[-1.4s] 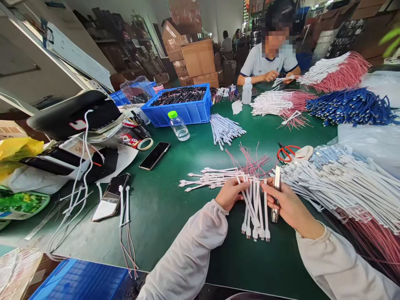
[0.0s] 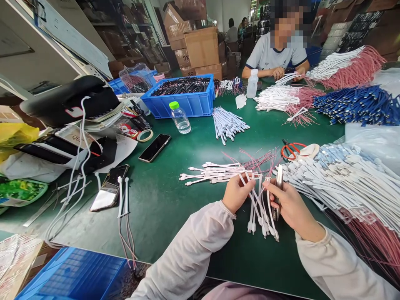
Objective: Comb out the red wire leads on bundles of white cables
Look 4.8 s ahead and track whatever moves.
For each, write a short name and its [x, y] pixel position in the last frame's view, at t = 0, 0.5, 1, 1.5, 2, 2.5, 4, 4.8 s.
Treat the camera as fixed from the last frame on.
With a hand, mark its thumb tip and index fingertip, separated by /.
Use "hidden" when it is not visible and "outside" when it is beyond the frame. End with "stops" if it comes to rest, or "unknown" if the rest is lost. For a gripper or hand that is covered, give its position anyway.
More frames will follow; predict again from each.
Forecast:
bundle of white cables with red wire leads: [258, 190] [260, 191] [264, 189] [262, 194] [255, 186] [259, 193] [276, 178] [255, 202]
metal comb: [278, 192] [282, 189] [282, 189] [277, 195] [273, 200] [275, 201] [305, 187] [272, 200]
left hand: [256, 181]/[257, 178] [259, 183]/[256, 175] [261, 181]/[262, 180] [264, 183]/[257, 186] [256, 181]/[255, 172] [259, 192]/[260, 182] [198, 148]/[202, 147] [258, 176]/[260, 173]
right hand: [263, 181]/[268, 187] [267, 179]/[268, 184] [267, 180]/[269, 185] [261, 192]/[262, 192] [259, 193]/[260, 194] [261, 192]/[261, 190] [277, 187]/[286, 188] [253, 194]/[262, 206]

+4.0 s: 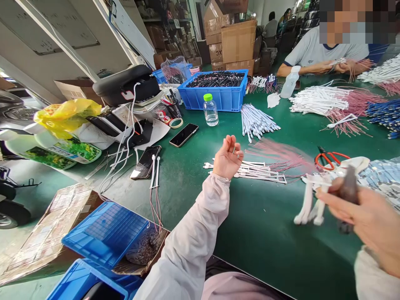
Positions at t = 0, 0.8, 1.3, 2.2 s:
bundle of white cables with red wire leads: [311, 183] [281, 204] [278, 209] [280, 209]
metal comb: [348, 200] [301, 206] [297, 212] [296, 211]
left hand: [229, 140]/[234, 139] [290, 177]/[291, 176] [282, 169]/[285, 162] [276, 173]/[288, 161]
right hand: [312, 193]/[320, 197] [280, 195]/[288, 210] [277, 200]/[283, 213] [277, 199]/[277, 208]

